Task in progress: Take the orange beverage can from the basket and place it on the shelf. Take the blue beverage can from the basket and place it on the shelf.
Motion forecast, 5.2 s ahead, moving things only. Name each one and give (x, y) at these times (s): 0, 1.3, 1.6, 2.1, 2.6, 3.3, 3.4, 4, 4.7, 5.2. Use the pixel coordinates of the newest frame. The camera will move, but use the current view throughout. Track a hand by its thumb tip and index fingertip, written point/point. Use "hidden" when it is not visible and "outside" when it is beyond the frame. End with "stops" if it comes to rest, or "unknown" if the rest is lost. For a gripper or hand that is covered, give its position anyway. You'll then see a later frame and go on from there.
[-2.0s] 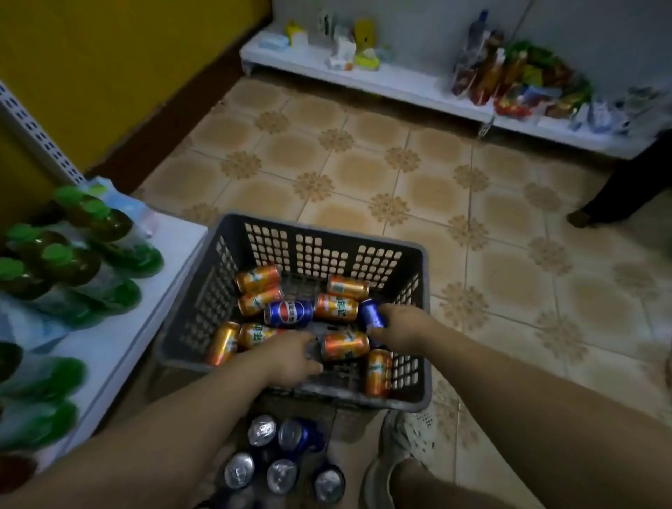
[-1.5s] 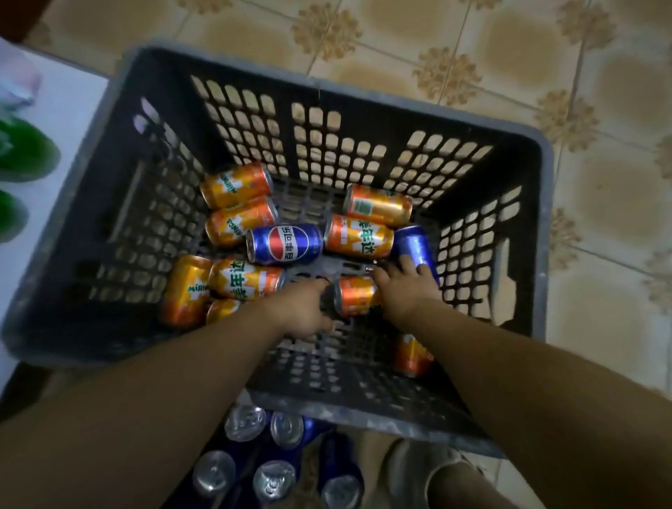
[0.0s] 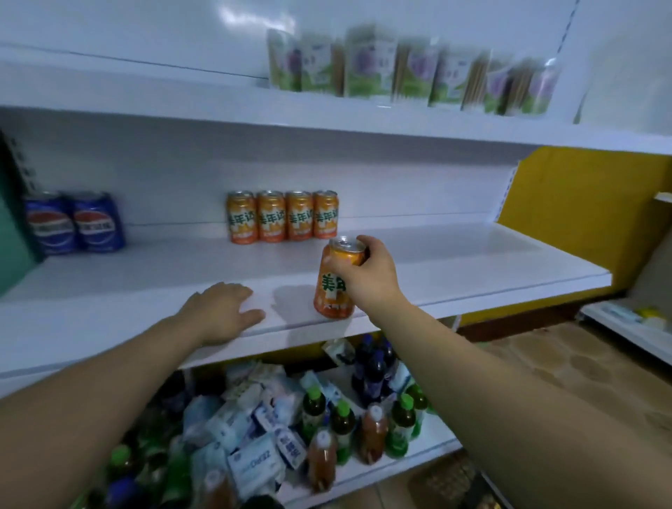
orange Mirinda can: (338, 278) (245, 227) stops
blue Pepsi can: outside outside outside outside outside outside outside outside (552, 347) (316, 293)
left hand: (268, 308)/(251, 286) (247, 304)/(228, 278) (246, 302)/(227, 279) (491, 379)/(477, 345) outside (533, 491)/(526, 467) (531, 491)/(520, 467) (523, 498)/(516, 477) (562, 392)/(551, 347) (313, 333)/(304, 293)
right hand: (325, 258)/(353, 236) (228, 219)/(251, 200) (271, 240)/(285, 225) (514, 316)/(539, 289) outside outside outside (559, 501)/(576, 493) (565, 316)/(571, 326) (309, 258)/(327, 250)

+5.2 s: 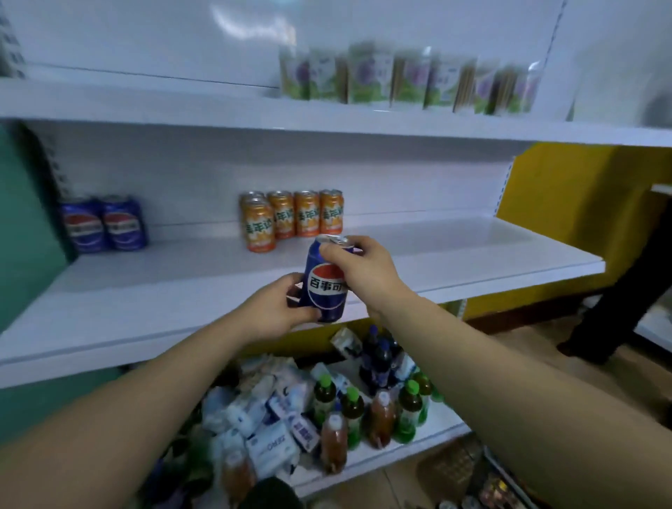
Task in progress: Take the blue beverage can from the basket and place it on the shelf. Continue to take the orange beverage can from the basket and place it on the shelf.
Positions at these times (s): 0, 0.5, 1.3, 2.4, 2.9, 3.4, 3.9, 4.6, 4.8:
blue Pepsi can: (328, 278) (218, 261) (158, 227) (158, 220) stops
orange Mirinda can: outside outside outside outside outside outside outside outside (556, 490)
left hand: (326, 313)/(317, 279) (157, 308)/(144, 288) (153, 304)/(141, 283) (166, 305)/(147, 287) (505, 378)/(494, 336) outside/(645, 508) (551, 494)/(546, 464) (523, 487)/(508, 476) (529, 484)/(517, 470)
right hand: (322, 246)/(336, 240) (203, 244)/(220, 226) (139, 213)/(161, 201) (227, 240)/(241, 223) (523, 306)/(546, 282) outside outside outside (558, 486)/(566, 505)

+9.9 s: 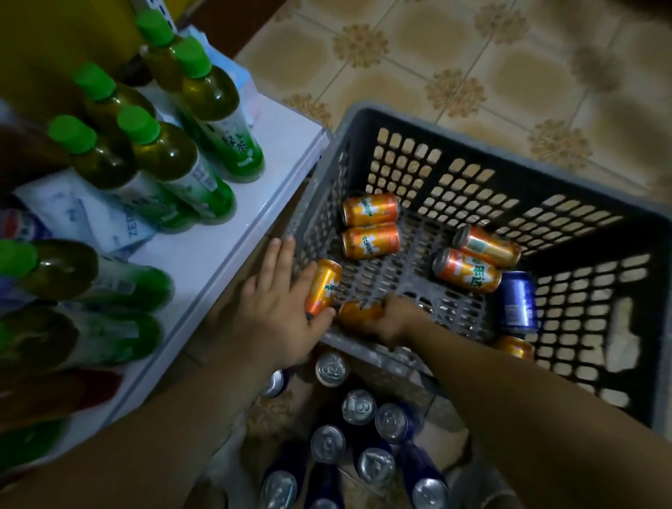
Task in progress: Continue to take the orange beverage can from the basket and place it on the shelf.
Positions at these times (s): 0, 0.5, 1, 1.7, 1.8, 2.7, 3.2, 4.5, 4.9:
orange Mirinda can: (362, 318) (274, 296) hidden hidden hidden hidden hidden hidden hidden
left hand: (333, 306)/(315, 260) (131, 169)/(153, 94) unknown
right hand: (356, 327)/(377, 317) (303, 327)/(295, 316) unknown

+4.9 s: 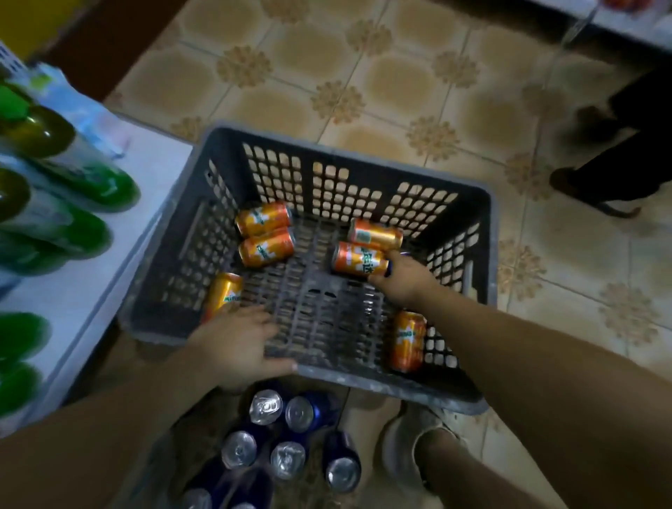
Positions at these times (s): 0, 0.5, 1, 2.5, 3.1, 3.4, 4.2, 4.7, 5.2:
orange Mirinda can: (361, 260) (352, 270) (309, 312) hidden hidden hidden hidden hidden hidden
left hand: (299, 364)/(288, 320) (300, 368)/(283, 336) (297, 373)/(267, 265) unknown
right hand: (368, 277)/(380, 261) (350, 288)/(369, 261) (292, 334)/(338, 224) unknown

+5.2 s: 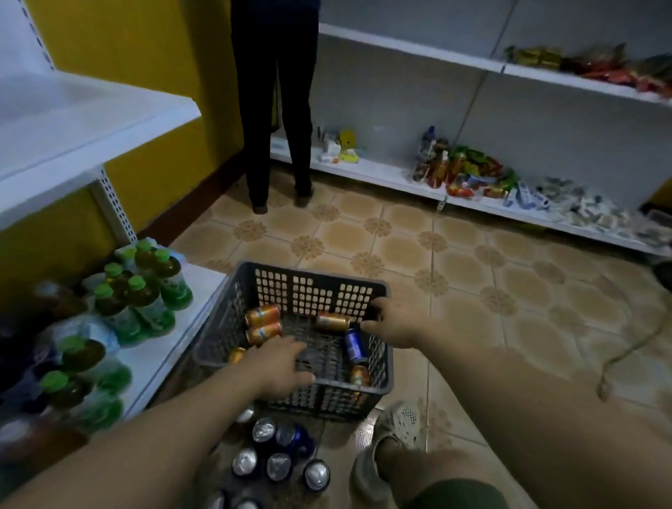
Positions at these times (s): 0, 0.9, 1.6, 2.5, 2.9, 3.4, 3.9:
orange Mirinda can: (359, 380) (354, 386) (328, 347) outside hidden hidden hidden
left hand: (318, 373)/(308, 337) (302, 380)/(292, 374) (308, 370)/(295, 361) outside unknown
right hand: (359, 322)/(369, 307) (343, 381)/(354, 371) (326, 345)/(336, 334) outside unknown

